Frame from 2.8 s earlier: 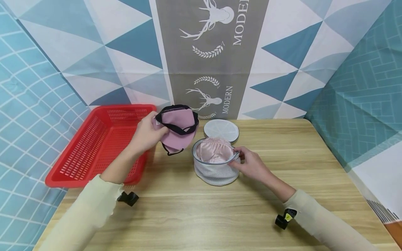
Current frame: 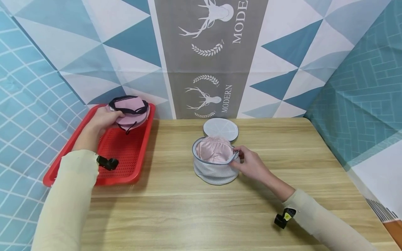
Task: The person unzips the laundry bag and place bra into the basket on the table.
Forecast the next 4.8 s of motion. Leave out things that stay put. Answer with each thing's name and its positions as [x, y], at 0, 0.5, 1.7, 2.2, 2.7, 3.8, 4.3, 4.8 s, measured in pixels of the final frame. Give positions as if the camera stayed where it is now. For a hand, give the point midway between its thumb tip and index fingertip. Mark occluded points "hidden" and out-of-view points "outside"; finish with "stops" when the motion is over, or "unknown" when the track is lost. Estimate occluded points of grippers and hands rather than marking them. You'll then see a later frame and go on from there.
pink bra with black straps: [130, 113] [129, 118] [131, 130] [132, 131] hidden [130, 133] stops
left hand: [118, 113] [115, 119] [119, 132] [121, 133] unknown

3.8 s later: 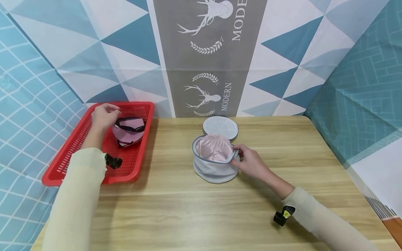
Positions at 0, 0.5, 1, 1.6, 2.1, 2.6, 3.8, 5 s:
left hand: [112, 109] [116, 106] [130, 108] [155, 114] [176, 125] [190, 135] [205, 146] [205, 151]

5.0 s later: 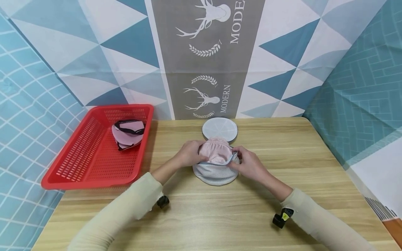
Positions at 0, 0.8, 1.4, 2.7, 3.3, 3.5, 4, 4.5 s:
left hand: [205, 153] [206, 158] [205, 156] [206, 150] [206, 150] [203, 149] [193, 146] [194, 147]
right hand: [226, 158] [228, 159] [229, 159] [230, 158] [232, 165] [233, 164] [234, 160] [235, 160]

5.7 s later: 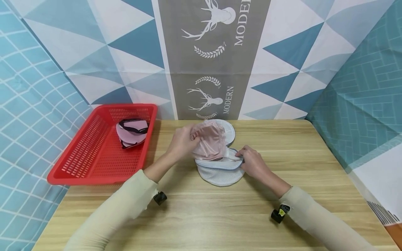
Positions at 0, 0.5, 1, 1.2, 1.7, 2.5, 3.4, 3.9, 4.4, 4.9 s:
pale pink satin bra: [208, 141] [204, 137] [196, 132] [192, 130] [183, 127] [160, 119] [135, 113] [127, 112] [124, 112] [124, 114]
left hand: [194, 133] [189, 131] [183, 125] [181, 123] [171, 121] [147, 115] [119, 111] [111, 113] [109, 113] [108, 114]

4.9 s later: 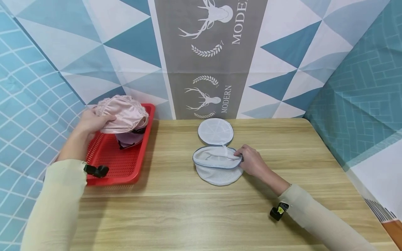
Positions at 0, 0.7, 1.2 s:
pale pink satin bra: [121, 114] [122, 120] [124, 125]
left hand: [105, 115] [105, 121] [107, 123]

